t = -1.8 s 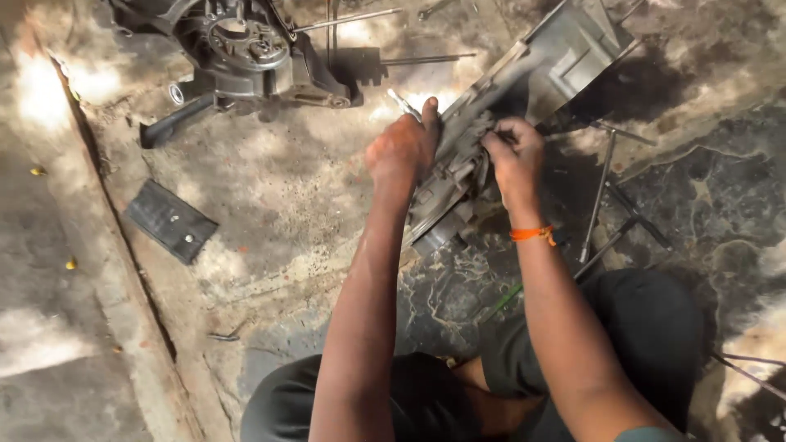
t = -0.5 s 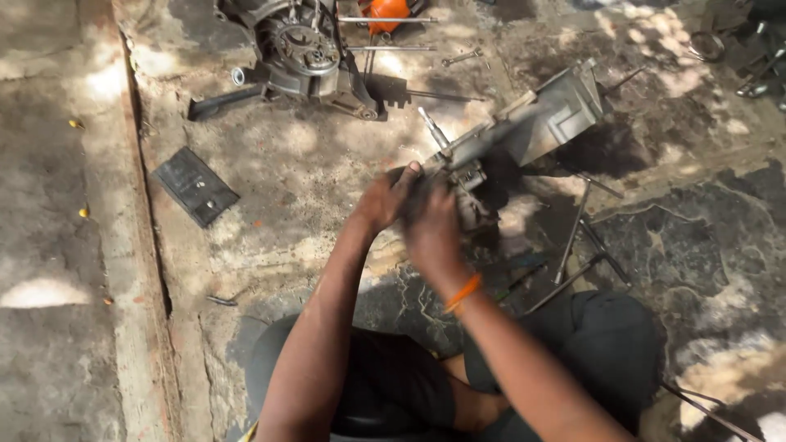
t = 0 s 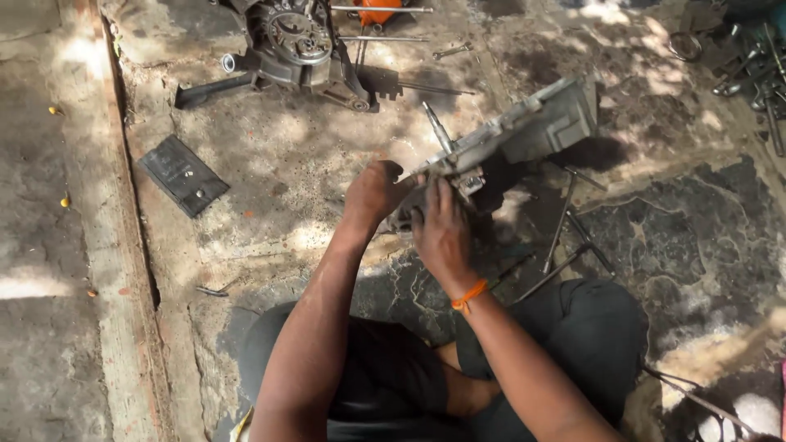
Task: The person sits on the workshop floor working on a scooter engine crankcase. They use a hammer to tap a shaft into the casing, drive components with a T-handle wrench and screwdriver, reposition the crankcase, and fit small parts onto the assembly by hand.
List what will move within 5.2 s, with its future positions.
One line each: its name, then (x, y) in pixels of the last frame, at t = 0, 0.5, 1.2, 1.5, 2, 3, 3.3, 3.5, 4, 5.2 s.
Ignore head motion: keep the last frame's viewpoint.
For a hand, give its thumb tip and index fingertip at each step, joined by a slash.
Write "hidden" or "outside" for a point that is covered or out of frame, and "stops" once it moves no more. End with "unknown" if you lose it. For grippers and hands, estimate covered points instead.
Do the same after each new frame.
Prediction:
grey scooter crankcase with shaft and brake hub: (497, 141) (501, 141) (508, 144) (514, 143) (505, 145) (503, 144) (507, 141) (510, 147) (506, 143) (498, 148)
grey cloth rag: (424, 200) (441, 209) (400, 303) stops
green hacksaw blade: (504, 275) (504, 275) (504, 275) (521, 248) (551, 202) (465, 219) (465, 217) (460, 230) (460, 231) (451, 221)
left hand: (422, 181)/(400, 173) (434, 195)/(405, 181) (430, 189)/(400, 179) (426, 194)/(399, 183) (422, 198)/(393, 192) (428, 196)/(429, 187) (427, 197)/(431, 187) (430, 207)/(438, 200) (429, 200)/(433, 192) (425, 203)/(429, 194)
right hand: (414, 208)/(428, 179) (435, 215)/(441, 188) (480, 269)/(480, 263) (498, 266)/(492, 264) (546, 240)/(538, 229) (460, 241)/(456, 213) (460, 244)/(456, 218) (452, 250)/(451, 222) stops

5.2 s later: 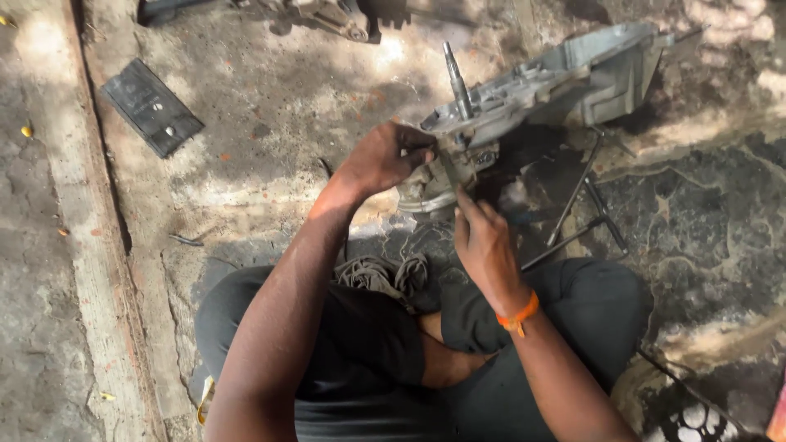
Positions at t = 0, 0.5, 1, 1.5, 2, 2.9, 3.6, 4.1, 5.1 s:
green hacksaw blade: (459, 189) (461, 192) (463, 194) (457, 198) (448, 200) (450, 197) (442, 195) (441, 202) (446, 196)
left hand: (431, 157)/(438, 144) (433, 165)/(438, 149) (435, 169)/(441, 153) (429, 173)/(437, 154) (432, 174)/(435, 154) (431, 173)/(437, 154) (431, 180)/(437, 165) (428, 177)/(430, 157) (429, 179)/(433, 160)
right hand: (461, 215)/(459, 188) (458, 206)/(457, 182) (462, 208)/(456, 183) (455, 220)/(455, 187) (448, 228)/(448, 191) (452, 234)/(450, 195) (446, 229)/(444, 190) (444, 220)/(445, 196) (447, 212)/(447, 195)

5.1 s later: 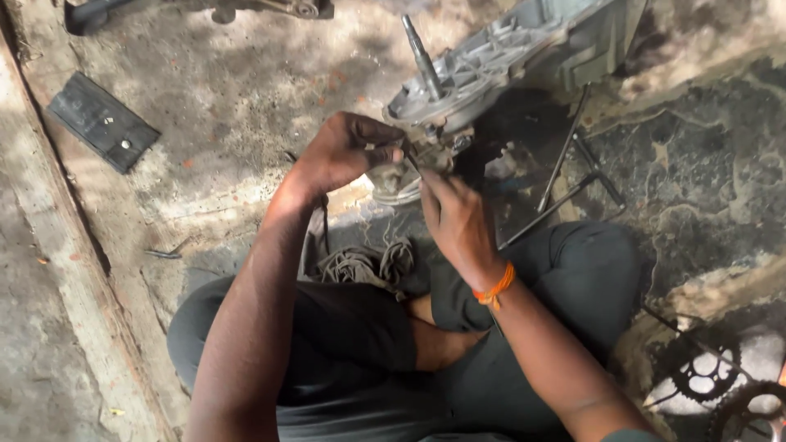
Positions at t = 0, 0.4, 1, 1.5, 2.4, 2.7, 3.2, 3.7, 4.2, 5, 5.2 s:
grey scooter crankcase with shaft and brake hub: (506, 59) (502, 62) (508, 56) (509, 59) (506, 57) (509, 57) (505, 58) (498, 62) (499, 63) (491, 64) (488, 62)
green hacksaw blade: (420, 173) (431, 171) (432, 169) (433, 187) (433, 174) (423, 161) (421, 162) (425, 157) (418, 165) stops
right hand: (422, 189)/(421, 172) (428, 188)/(431, 164) (431, 192)/(433, 171) (426, 191)/(431, 172) (434, 188)/(431, 169) (427, 178)/(427, 157) (418, 179)/(415, 160) (425, 183)/(421, 156) (420, 188)/(413, 167) (417, 190)/(411, 165) (421, 196)/(415, 172)

